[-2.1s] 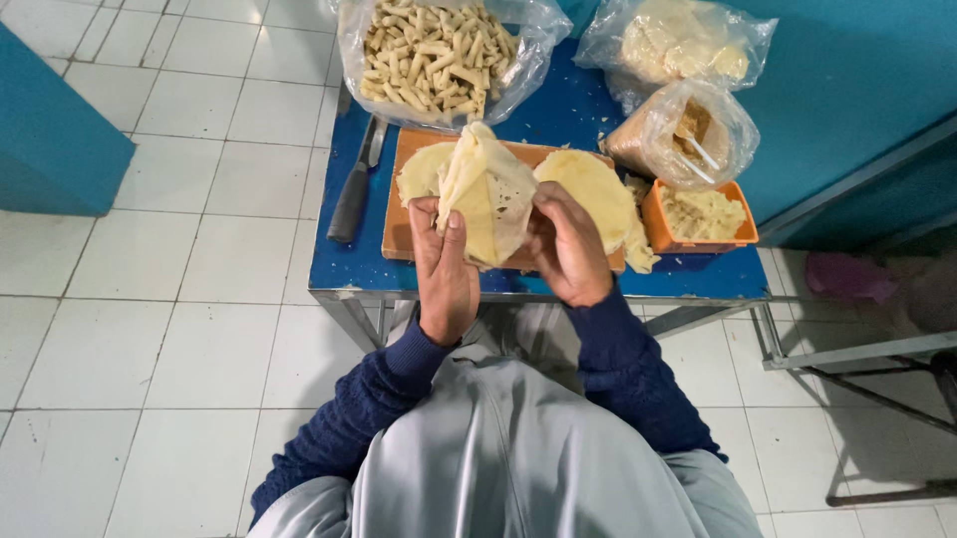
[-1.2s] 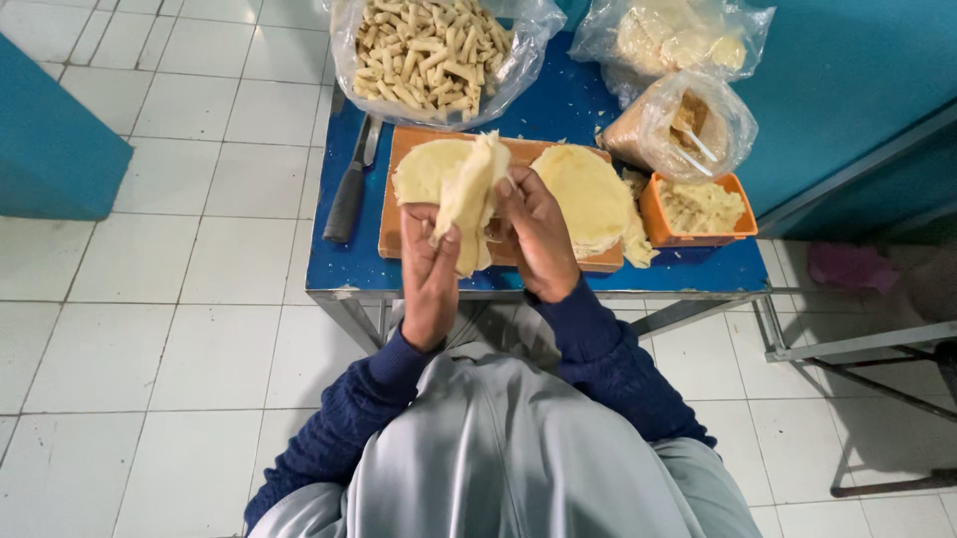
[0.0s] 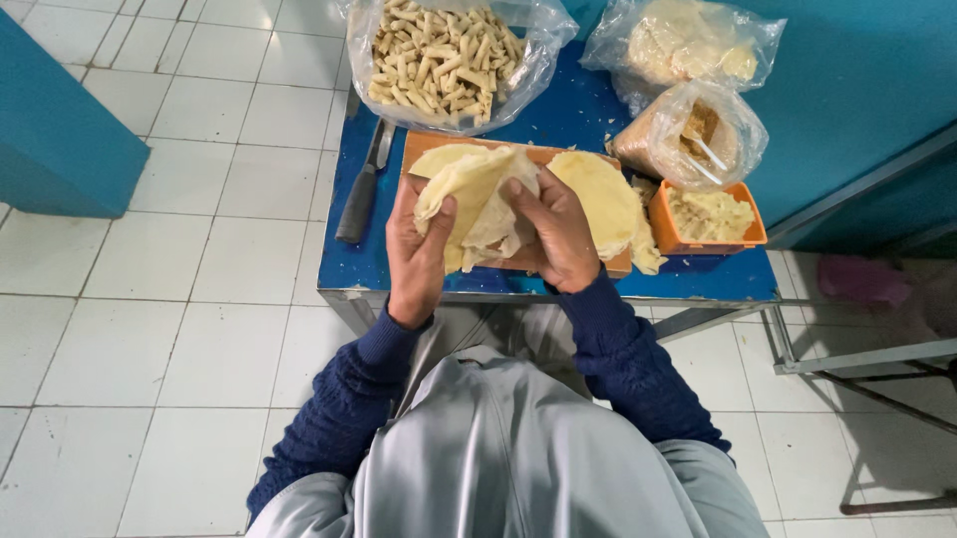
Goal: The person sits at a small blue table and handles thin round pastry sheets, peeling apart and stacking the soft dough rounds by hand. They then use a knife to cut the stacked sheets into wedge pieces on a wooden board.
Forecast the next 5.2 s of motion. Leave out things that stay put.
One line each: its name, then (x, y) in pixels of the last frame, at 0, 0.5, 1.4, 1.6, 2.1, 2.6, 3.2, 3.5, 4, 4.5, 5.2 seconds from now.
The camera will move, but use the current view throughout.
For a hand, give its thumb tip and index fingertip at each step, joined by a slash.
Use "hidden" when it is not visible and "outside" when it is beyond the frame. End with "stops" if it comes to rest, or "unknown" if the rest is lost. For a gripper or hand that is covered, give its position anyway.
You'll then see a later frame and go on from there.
stack of round pastry sheets: (461, 199) (433, 187) (298, 175) (311, 176) (432, 171) (488, 184) (507, 196) (498, 207) (465, 232) (425, 259) (288, 209)
thin round pastry sheet: (504, 209) (499, 196) (458, 161) (463, 180) (457, 180) (447, 180) (447, 180) (447, 180) (447, 180) (447, 180) hidden
thin round pastry sheet: hidden hidden hidden hidden hidden hidden hidden (525, 202) (504, 241) (493, 254) (463, 162)
left hand: (449, 199)/(446, 196) (398, 182)/(395, 162) (229, 201)/(252, 154) (230, 207)/(256, 156) (356, 198)/(404, 152) (429, 201)/(475, 164) (518, 233)/(493, 169) (491, 217)/(488, 171) (448, 228)/(466, 192) (386, 222)/(424, 215) (218, 224)/(245, 181)
right hand: (513, 185)/(500, 165) (527, 189)/(515, 181) (480, 212)/(460, 177) (478, 227)/(456, 202) (496, 201)/(491, 178) (497, 244)/(502, 219) (526, 215)/(528, 218) (553, 189)/(538, 186) (528, 217)/(509, 208) (537, 237)/(515, 227) (469, 187)/(456, 177)

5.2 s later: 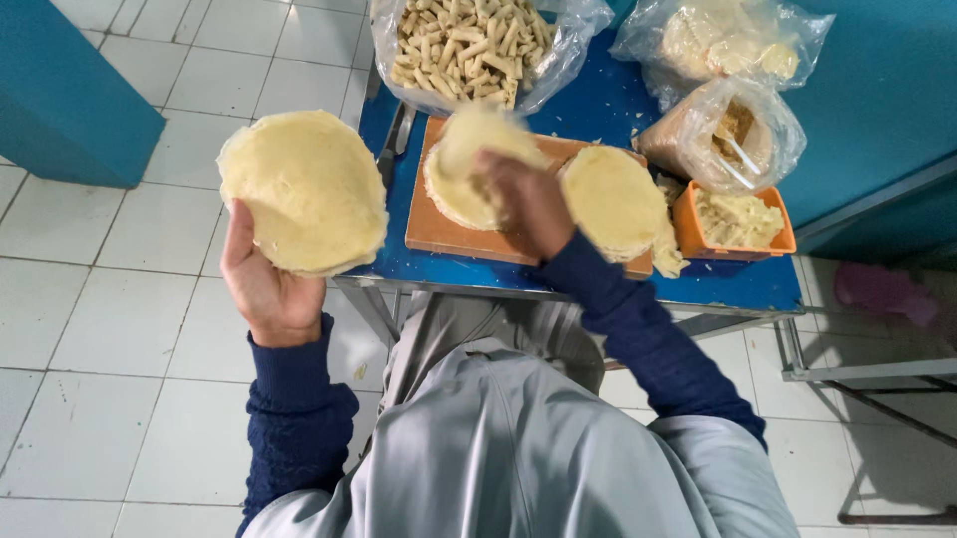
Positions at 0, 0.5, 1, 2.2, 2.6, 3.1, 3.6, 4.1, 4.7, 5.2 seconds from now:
stack of round pastry sheets: (304, 191) (344, 167) (503, 172) (365, 185) (298, 178) (410, 170) (505, 180) (534, 193) (538, 197) (540, 201)
thin round pastry sheet: (484, 151) (482, 175) (469, 175) (469, 175) hidden hidden hidden hidden hidden hidden
thin round pastry sheet: hidden hidden hidden (616, 198) (480, 165) (474, 175) stops
left hand: (234, 204)/(262, 160) (270, 189)/(301, 142) (444, 197)/(486, 155) (315, 205)/(341, 168) (242, 211)/(262, 166) (355, 189)/(386, 151) (447, 176)/(498, 151) (531, 222)/(537, 168) (530, 221)/(542, 171) (529, 246)/(540, 167)
right hand: (487, 177)/(474, 165) (463, 233)/(459, 192) (502, 222)/(514, 209) (666, 192)/(658, 172) (490, 205)/(474, 175) (515, 191)/(509, 157) (509, 234)/(516, 218) (552, 217)/(549, 216) (552, 232)/(549, 233) (595, 208)/(589, 209)

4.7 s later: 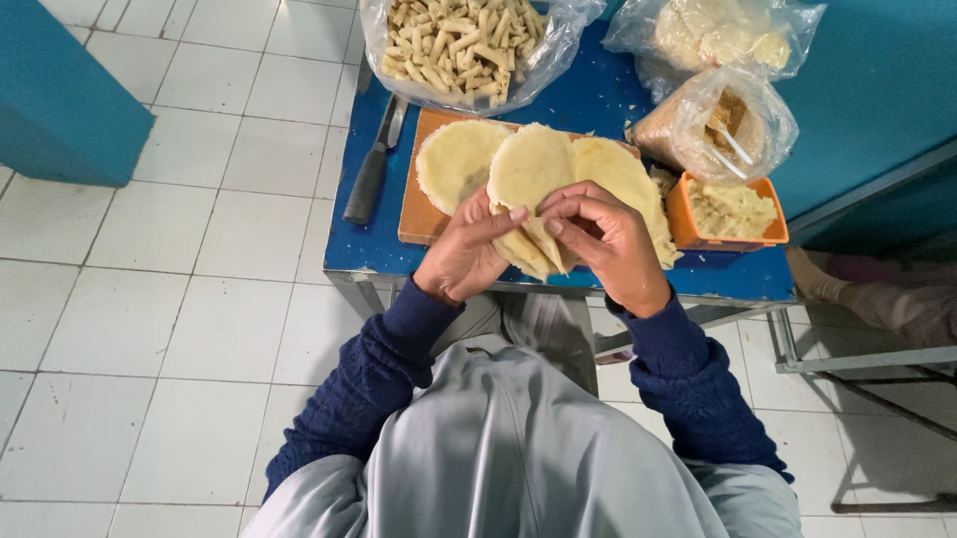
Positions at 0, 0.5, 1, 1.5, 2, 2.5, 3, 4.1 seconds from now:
stack of round pastry sheets: (531, 190) (534, 194) (525, 191) (527, 208) (512, 205) (463, 188) (319, 158) (479, 163)
thin round pastry sheet: hidden (553, 212) (557, 204) (560, 196) (568, 191) (565, 210) (582, 92) hidden
left hand: (523, 214)/(535, 164) (522, 239)/(533, 160) (517, 219)/(535, 169) (514, 197)/(538, 172) (483, 194)/(514, 171) (412, 183)/(446, 150) (256, 177)/(281, 132) (421, 158)/(471, 130)
right hand: (546, 225)/(543, 226) (589, 200)/(582, 202) (503, 245)/(542, 184) (581, 193)/(565, 186) (595, 191)/(581, 180) (615, 210)/(593, 191) (585, 111)/(572, 101) (489, 216)/(493, 201)

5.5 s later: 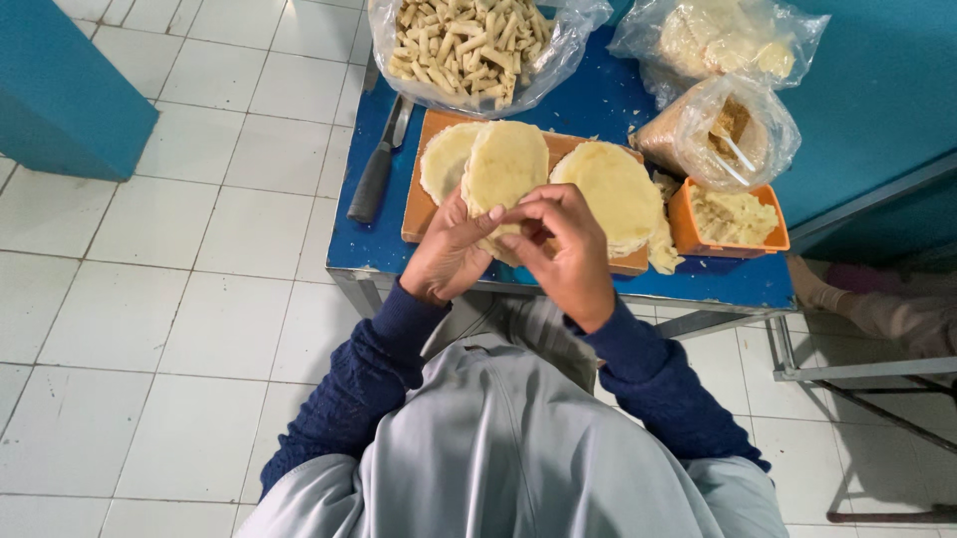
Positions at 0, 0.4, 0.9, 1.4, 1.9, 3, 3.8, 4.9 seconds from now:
stack of round pastry sheets: (504, 179) (506, 184) (516, 188) (497, 199) (509, 212) (452, 216) (396, 196) (508, 182)
thin round pastry sheet: hidden hidden hidden (531, 207) (530, 207) (586, 239) (605, 195) (606, 195)
left hand: (499, 210)/(505, 159) (486, 195)/(504, 162) (516, 227)/(511, 169) (491, 231)/(501, 172) (499, 213)/(511, 177) (388, 194)/(426, 173) (334, 191)/(368, 164) (463, 194)/(497, 174)
right hand: (509, 238)/(512, 222) (501, 234)/(509, 223) (516, 226)/(518, 225) (567, 192)/(549, 189) (532, 202)/(538, 191) (656, 241)/(635, 221) (606, 233)/(591, 210) (503, 242)/(515, 222)

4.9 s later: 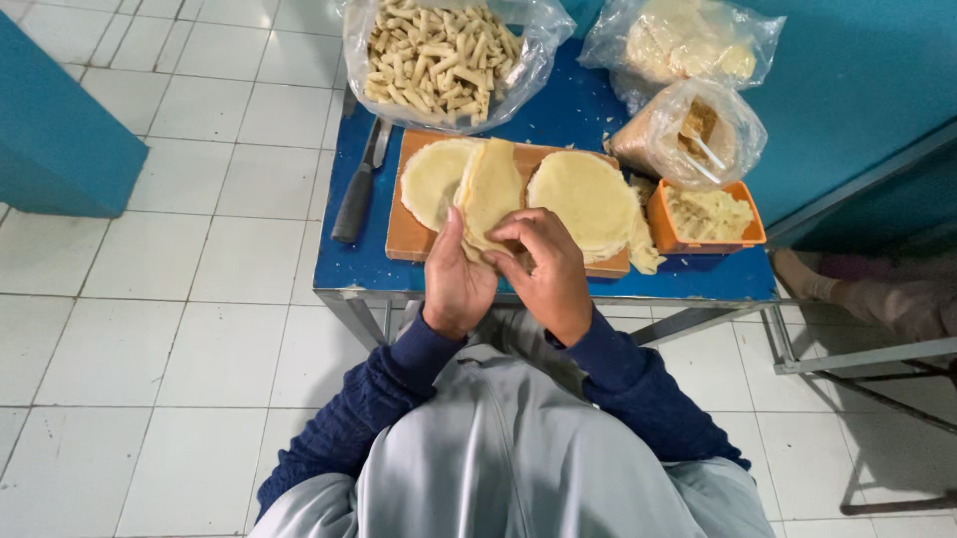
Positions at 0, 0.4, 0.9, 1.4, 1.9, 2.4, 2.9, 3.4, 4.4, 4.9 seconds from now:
stack of round pastry sheets: (489, 194) (466, 221) (368, 224) (303, 209) (423, 188) (459, 190) (494, 189) (492, 193) (480, 223) (447, 235)
thin round pastry sheet: hidden (526, 203) (548, 188) (461, 179) (446, 180) stops
thin round pastry sheet: hidden hidden hidden hidden hidden hidden hidden hidden (510, 209) (496, 235)
left hand: (447, 209)/(479, 187) (418, 216)/(457, 189) (304, 231)/(350, 199) (231, 234)/(262, 190) (367, 195)/(409, 163) (411, 185)/(448, 157) (461, 205)/(479, 169) (456, 205)/(484, 179) (472, 219)/(485, 185) (418, 207)/(450, 195)
right hand: (487, 253)/(497, 233) (559, 200)/(553, 197) (596, 170)/(588, 164) (476, 227)/(453, 198) (471, 229)/(469, 205) (481, 263)/(480, 230) (502, 229)/(500, 226) (490, 239)/(502, 225) (538, 209)/(519, 193) (529, 223)/(512, 212)

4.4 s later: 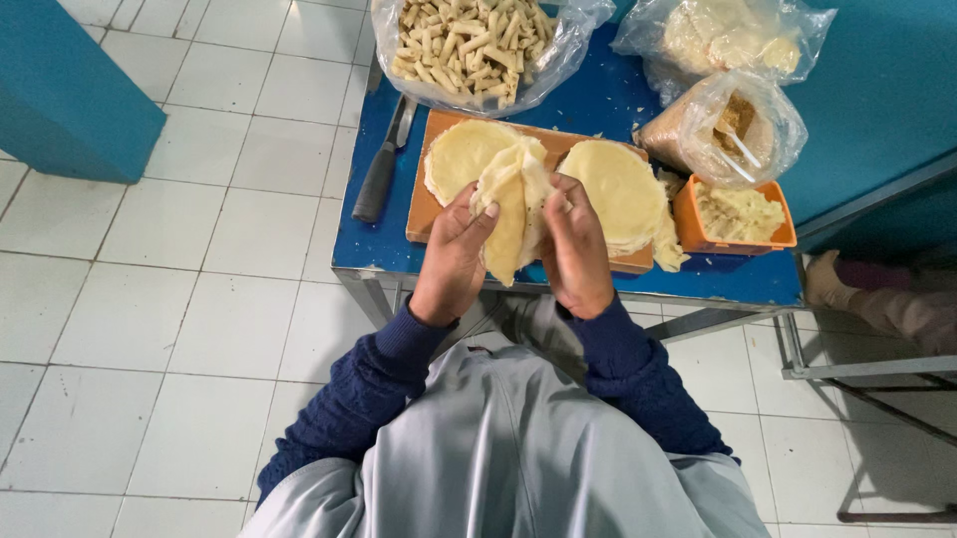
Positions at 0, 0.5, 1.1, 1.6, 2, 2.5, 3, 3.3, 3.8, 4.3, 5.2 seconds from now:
stack of round pastry sheets: (501, 209) (467, 220) (340, 181) (300, 188) (385, 191) (477, 229) (487, 243) (480, 251) (469, 247) (339, 209) (438, 199)
thin round pastry sheet: (534, 197) (517, 223) (576, 141) (488, 161) (484, 169) (483, 168) (483, 168) (483, 168) (483, 168) (483, 168) hidden
thin round pastry sheet: hidden hidden hidden hidden hidden hidden hidden (515, 254) (521, 249) (597, 194) (488, 169)
left hand: (493, 205)/(509, 171) (440, 190)/(472, 179) (273, 189)/(288, 152) (246, 194)/(254, 157) (347, 198)/(351, 186) (483, 257)/(476, 253) (476, 254)/(473, 239) (478, 243)/(479, 213) (450, 234)/(453, 205) (286, 209)/(292, 179) (401, 204)/(401, 187)
right hand: (561, 199)/(542, 181) (550, 212)/(532, 200) (633, 125)/(616, 119) (493, 211)/(476, 188) (483, 220)/(469, 190) (492, 252)/(504, 237) (523, 242)/(518, 241) (542, 243)/(521, 227) (549, 247)/(533, 242) (635, 189)/(625, 177) (538, 199)/(520, 173)

